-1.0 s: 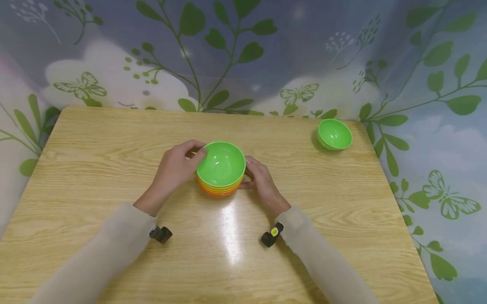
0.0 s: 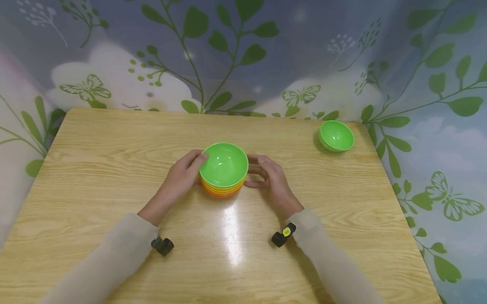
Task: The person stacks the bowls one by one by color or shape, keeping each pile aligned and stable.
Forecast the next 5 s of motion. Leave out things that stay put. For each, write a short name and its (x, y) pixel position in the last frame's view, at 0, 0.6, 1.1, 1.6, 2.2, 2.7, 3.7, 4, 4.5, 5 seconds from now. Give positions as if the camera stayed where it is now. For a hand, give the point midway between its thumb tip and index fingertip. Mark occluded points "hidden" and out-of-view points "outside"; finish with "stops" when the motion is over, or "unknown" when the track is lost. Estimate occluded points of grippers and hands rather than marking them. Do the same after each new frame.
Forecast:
right hand: (253, 157) (278, 150) (292, 146) (304, 143) (318, 138) (330, 133) (352, 134) (352, 137) (346, 136) (344, 139)

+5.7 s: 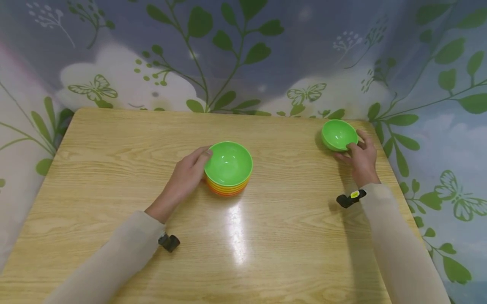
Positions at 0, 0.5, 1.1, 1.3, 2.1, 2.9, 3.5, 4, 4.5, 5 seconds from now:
green plastic bowl: (339, 136) (331, 136) (322, 136) (317, 136) (299, 138) (286, 139) (278, 136) (271, 134) (264, 136) (257, 140)
right hand: (348, 139) (340, 137) (331, 135) (327, 135) (311, 134) (299, 133) (291, 130) (285, 128) (279, 129) (272, 132)

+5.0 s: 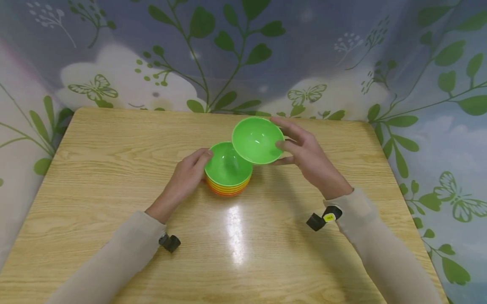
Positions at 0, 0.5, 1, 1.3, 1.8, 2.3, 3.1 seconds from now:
green plastic bowl: (258, 141) (251, 147) (244, 149) (239, 153) (236, 157) (233, 160) (229, 162)
right hand: (273, 133) (266, 138) (259, 139) (254, 141) (250, 144) (248, 149) (245, 152)

